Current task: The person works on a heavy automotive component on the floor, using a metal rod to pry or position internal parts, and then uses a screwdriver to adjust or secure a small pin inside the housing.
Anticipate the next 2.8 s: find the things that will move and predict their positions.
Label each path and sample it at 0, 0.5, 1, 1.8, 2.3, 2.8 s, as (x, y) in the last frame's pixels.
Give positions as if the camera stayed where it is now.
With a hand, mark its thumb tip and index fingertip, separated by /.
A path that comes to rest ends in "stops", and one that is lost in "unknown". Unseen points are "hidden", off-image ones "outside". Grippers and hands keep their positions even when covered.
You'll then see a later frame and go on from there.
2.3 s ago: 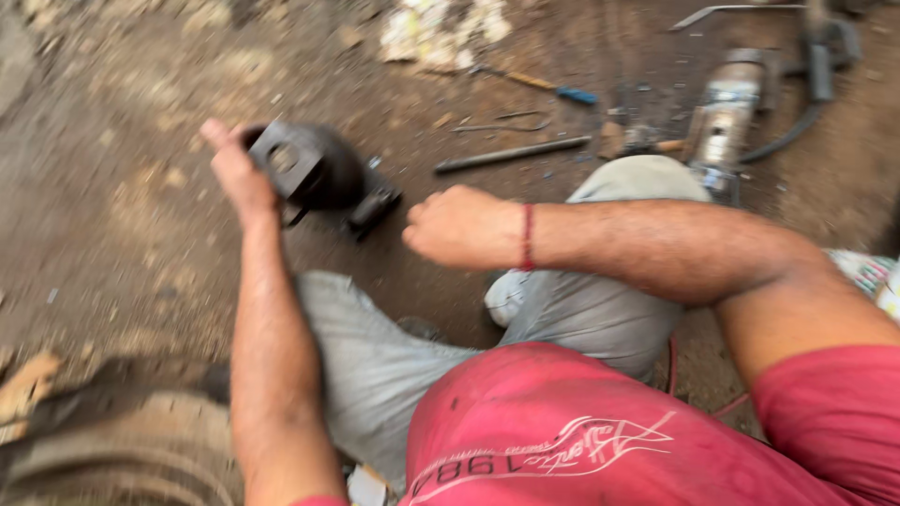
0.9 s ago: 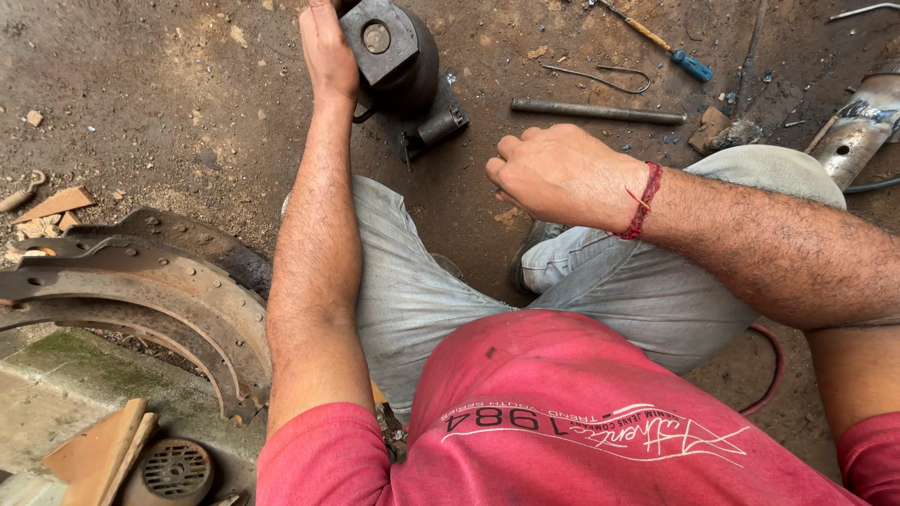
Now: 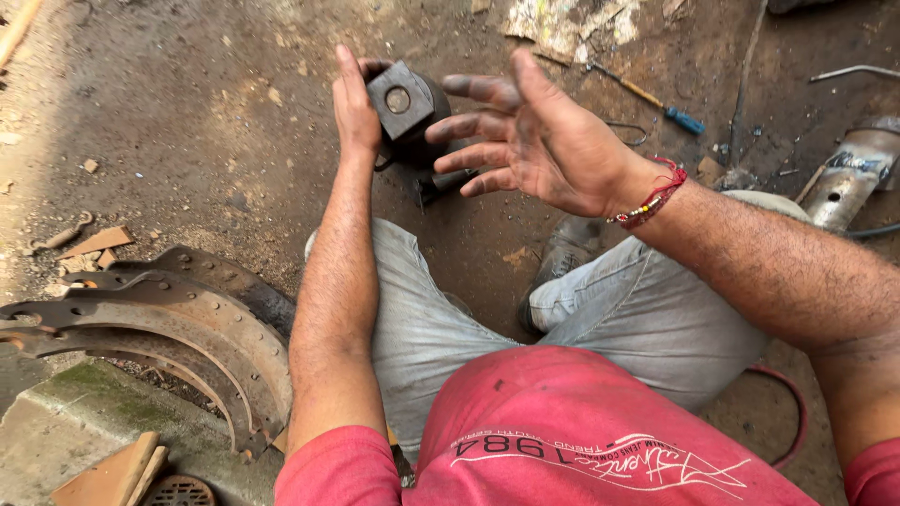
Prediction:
black hydraulic bottle jack: (415, 121) (418, 121) (417, 120) (434, 113) (426, 112) (418, 109)
left hand: (339, 57)/(392, 72) (342, 57)/(393, 69) (344, 57)/(395, 69) (357, 53)/(408, 60) (339, 62)/(384, 74) (327, 56)/(372, 71)
right hand: (521, 62)/(442, 94) (569, 14)/(498, 48) (531, 62)/(500, 65) (621, 101)/(628, 96) (624, 155)/(629, 151) (605, 155)/(609, 156)

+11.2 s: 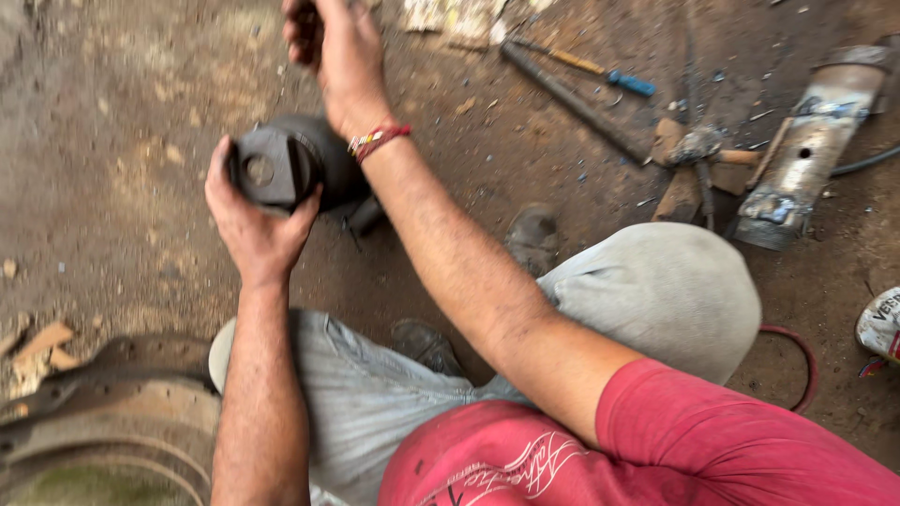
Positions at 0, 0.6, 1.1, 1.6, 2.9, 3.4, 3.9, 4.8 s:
black hydraulic bottle jack: (302, 169) (279, 228) (254, 221) (268, 180) (381, 185) (293, 206) (308, 198) (324, 199)
left hand: (315, 189)/(224, 146) (316, 212)/(196, 162) (315, 200)/(210, 144) (313, 186)/(207, 141) (343, 210)/(258, 150) (256, 149)/(250, 122) (262, 151)/(270, 123) (212, 182)/(238, 157)
right hand: outside/(299, 8) (246, 11)/(240, 34) (288, 68)/(254, 86) (319, 77)/(279, 86) (182, 145)/(203, 141) (354, 206)/(361, 156) (467, 313)/(467, 292) (447, 338)/(450, 322)

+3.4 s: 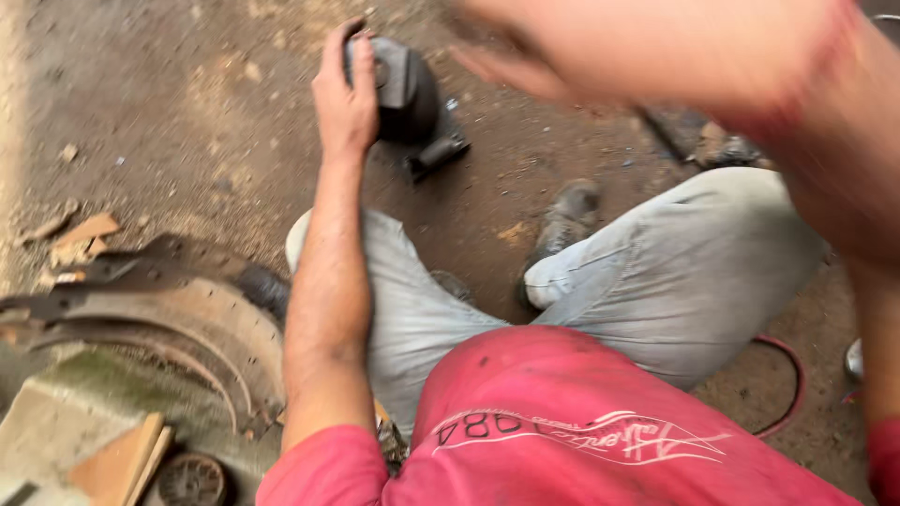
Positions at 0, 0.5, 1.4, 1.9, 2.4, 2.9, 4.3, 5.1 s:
black hydraulic bottle jack: (404, 98) (411, 97) (370, 106) (398, 89) (412, 109) (406, 112) (328, 154) (328, 154)
left hand: (360, 44)/(355, 19) (369, 46)/(374, 25) (315, 63)/(334, 52) (348, 36)/(362, 26) (369, 41)/(371, 27) (389, 33)/(377, 56) (375, 399)/(349, 387) (318, 392)/(297, 354)
right hand: (497, 89)/(521, 35) (555, 239)/(559, 218) (544, 252)/(548, 238) (609, 283)/(586, 266) (590, 291)/(595, 271) (589, 290)/(590, 263) (733, 353)/(722, 339) (764, 456)/(743, 440)

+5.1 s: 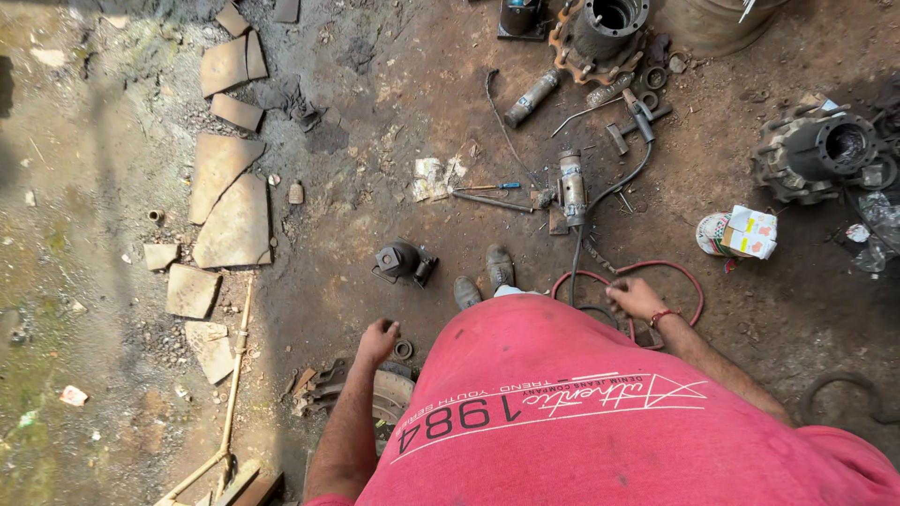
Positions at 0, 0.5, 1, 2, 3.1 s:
left hand: (399, 321)/(394, 322) (382, 367)/(378, 368) (373, 333)/(371, 333) (416, 255)/(415, 257) (480, 202)/(478, 201)
right hand: (604, 288)/(604, 291) (576, 318)/(581, 318) (572, 304)/(572, 303) (611, 357)/(614, 359) (665, 302)/(657, 306)

